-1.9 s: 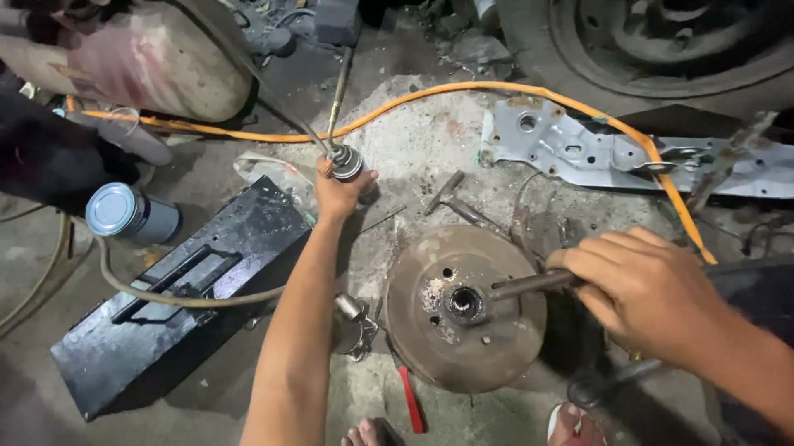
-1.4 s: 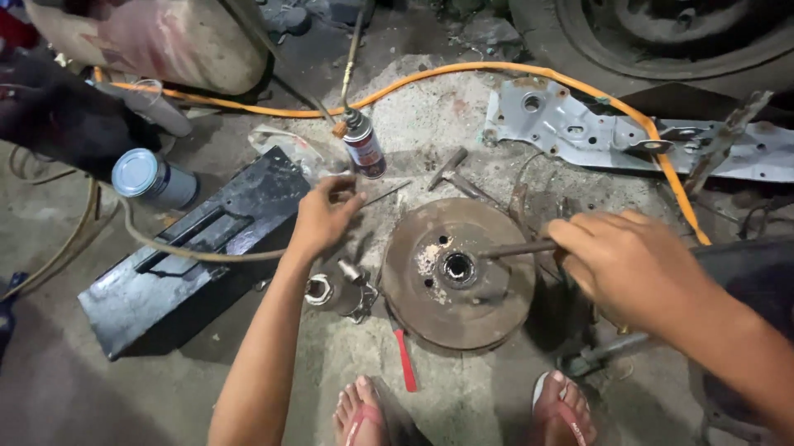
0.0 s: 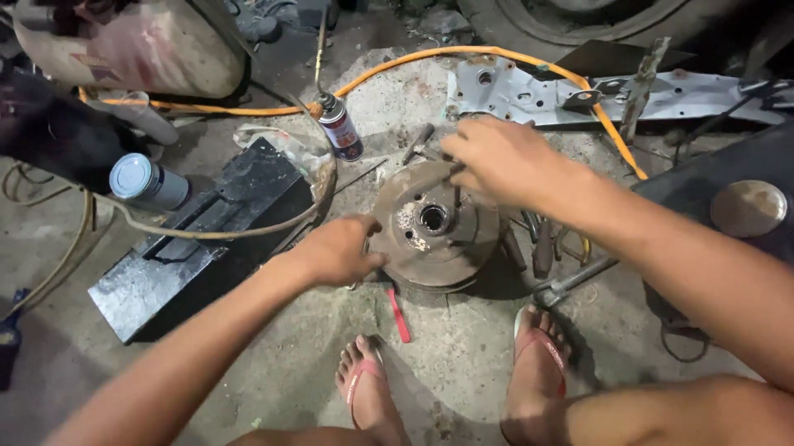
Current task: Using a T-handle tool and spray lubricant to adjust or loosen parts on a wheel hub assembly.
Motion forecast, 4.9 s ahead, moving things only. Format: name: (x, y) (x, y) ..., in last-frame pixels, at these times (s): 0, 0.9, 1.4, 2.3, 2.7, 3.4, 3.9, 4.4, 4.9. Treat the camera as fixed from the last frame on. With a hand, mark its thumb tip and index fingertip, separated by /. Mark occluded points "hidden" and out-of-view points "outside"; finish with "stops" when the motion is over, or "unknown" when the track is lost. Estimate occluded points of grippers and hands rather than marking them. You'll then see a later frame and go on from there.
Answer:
metal T-handle wrench: (457, 180) (447, 153) (454, 146) (484, 157) (475, 147) (474, 149) (472, 142) (452, 159) (461, 141)
left hand: (384, 257)/(377, 229) (447, 181)/(442, 183) (458, 182)/(464, 177) (480, 171)/(483, 161) (477, 169)/(482, 163) (477, 162)/(483, 155) (481, 166)/(486, 139) (485, 181)/(488, 177) (472, 175)/(477, 171)
right hand: (454, 178)/(453, 162) (488, 165)/(469, 168) (470, 150)/(457, 116) (527, 142)/(481, 118) (469, 117)/(520, 147) (473, 136)/(524, 132) (516, 147)/(481, 114) (456, 141)/(474, 184) (455, 147)/(502, 144)

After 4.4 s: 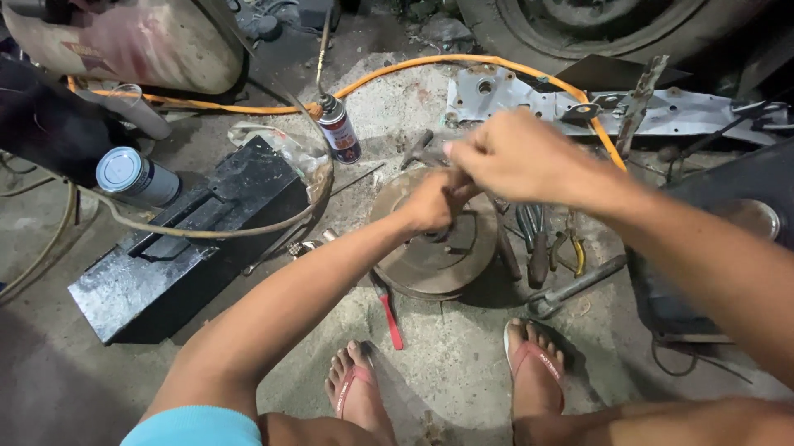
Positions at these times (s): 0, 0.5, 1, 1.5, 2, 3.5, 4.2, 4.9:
metal T-handle wrench: (454, 167) (463, 150) (521, 60) (449, 156) (433, 181) (421, 197) (402, 217) (400, 193)
left hand: (485, 191)/(487, 187) (473, 184)/(477, 181) (496, 107)/(506, 117) (450, 200)/(468, 207) (422, 218)/(447, 212) (421, 232)/(424, 227) (415, 238)/(422, 219) (418, 215)/(414, 224)
right hand: (461, 150)/(477, 194) (458, 156)/(504, 155) (517, 66)/(558, 78) (477, 178)/(489, 177) (451, 198)/(470, 190) (417, 208)/(403, 158) (404, 295)/(386, 265) (435, 228)/(423, 202)

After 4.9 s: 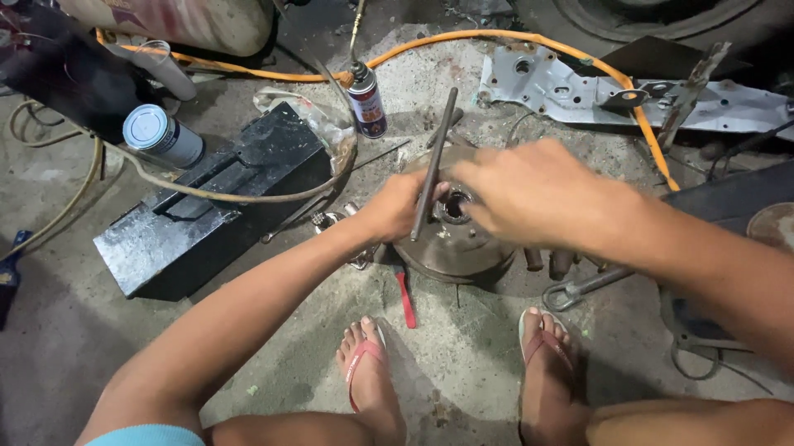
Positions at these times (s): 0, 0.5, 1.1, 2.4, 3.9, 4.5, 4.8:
metal T-handle wrench: (433, 168) (437, 167) (444, 168) (482, 193) (468, 185) (473, 202) (464, 217)
left hand: (448, 193)/(442, 202) (448, 189)/(450, 200) (446, 191)/(439, 195) (463, 210)/(469, 193) (460, 203)/(474, 192) (462, 213)/(474, 206) (469, 221)/(481, 221)
right hand: (470, 206)/(458, 179) (474, 228)/(506, 181) (448, 205)/(461, 165) (476, 193)/(459, 198) (495, 212)/(464, 159) (509, 212)/(457, 167) (489, 191)/(514, 198)

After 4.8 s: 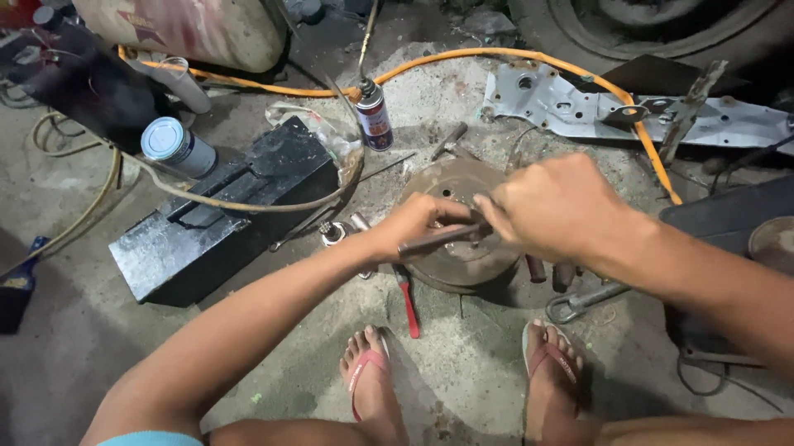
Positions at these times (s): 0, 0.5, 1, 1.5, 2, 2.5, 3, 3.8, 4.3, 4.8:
metal T-handle wrench: (469, 230) (475, 206) (462, 186) (470, 174) (490, 153) (480, 158) (491, 176) (439, 205) (422, 196) (436, 206)
left hand: (474, 235)/(486, 235) (467, 207)/(480, 205) (465, 186)/(474, 179) (468, 194)/(476, 190) (487, 176)/(481, 182) (469, 177)/(484, 176) (490, 185)/(503, 191) (457, 208)/(460, 197) (441, 201)/(443, 198) (450, 209)/(450, 196)
right hand: (493, 206)/(518, 213) (475, 208)/(516, 235) (518, 68)/(524, 75) (572, 93)/(567, 90) (575, 96)/(575, 98) (584, 84)/(579, 80) (544, 121)/(555, 137) (617, 274)/(608, 257) (549, 329)/(554, 331) (545, 351)/(549, 348)

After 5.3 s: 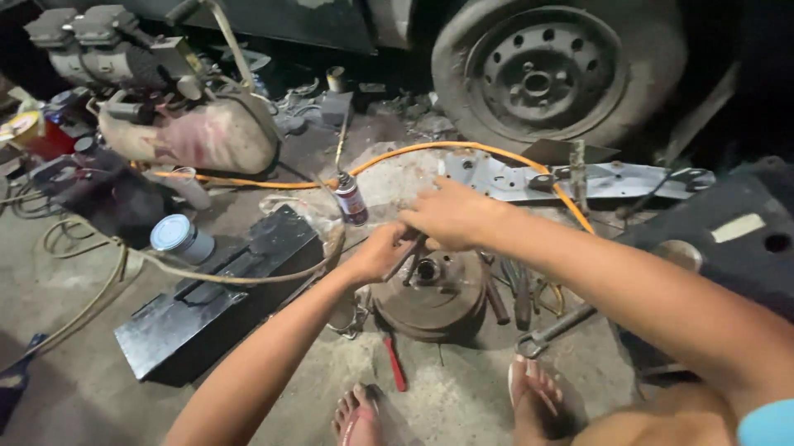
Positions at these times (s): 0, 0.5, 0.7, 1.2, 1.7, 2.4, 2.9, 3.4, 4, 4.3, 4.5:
metal T-handle wrench: (407, 251) (400, 224) (391, 231) (402, 229) (384, 226) (388, 230) (387, 244) (403, 249) (401, 229) stops
left hand: (419, 244)/(412, 244) (398, 259)/(403, 247) (395, 255)/(400, 255) (414, 251)/(417, 252) (402, 231)/(394, 232) (404, 243)/(404, 253) (408, 250)/(411, 257) (417, 259)/(415, 255) (417, 247)/(423, 244) (408, 243)/(412, 250) (400, 233)/(416, 237)
right hand: (430, 251)/(412, 221) (398, 238)/(384, 203) (385, 215)/(369, 197) (418, 237)/(436, 231) (421, 254)/(434, 255) (427, 230)/(434, 229) (403, 241)/(373, 218) (397, 231)/(425, 239) (387, 194)/(422, 222) (429, 231)/(385, 209) (403, 239)/(406, 205)

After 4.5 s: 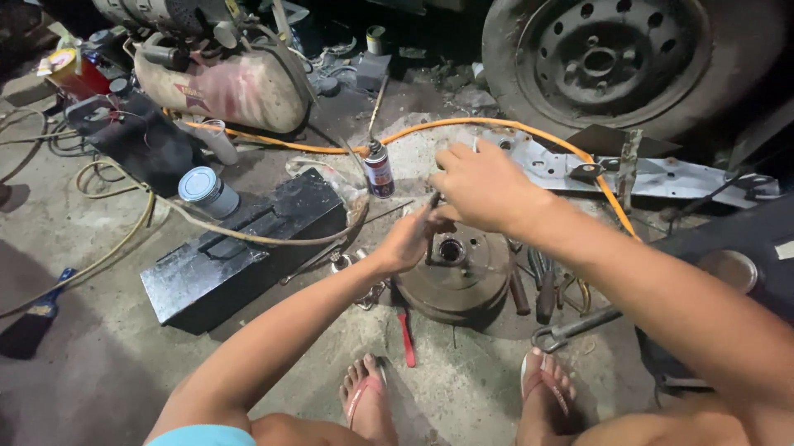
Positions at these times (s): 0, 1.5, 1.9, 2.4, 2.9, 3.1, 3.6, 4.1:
metal T-handle wrench: (433, 203) (434, 212) (439, 213) (473, 184) (499, 252) (496, 297) (497, 317) (474, 283)
left hand: (433, 210)/(450, 217) (433, 226)/(440, 232) (434, 227)/(452, 231) (453, 233)/(452, 221) (481, 246)/(496, 241) (499, 267)/(504, 264) (478, 286)/(492, 287) (475, 259)/(477, 249)
right hand: (437, 217)/(445, 182) (436, 223)/(435, 181) (427, 226)/(468, 222) (478, 195)/(473, 178) (516, 267)/(518, 257) (509, 317)/(511, 304) (524, 374)/(507, 347) (488, 287)/(481, 266)

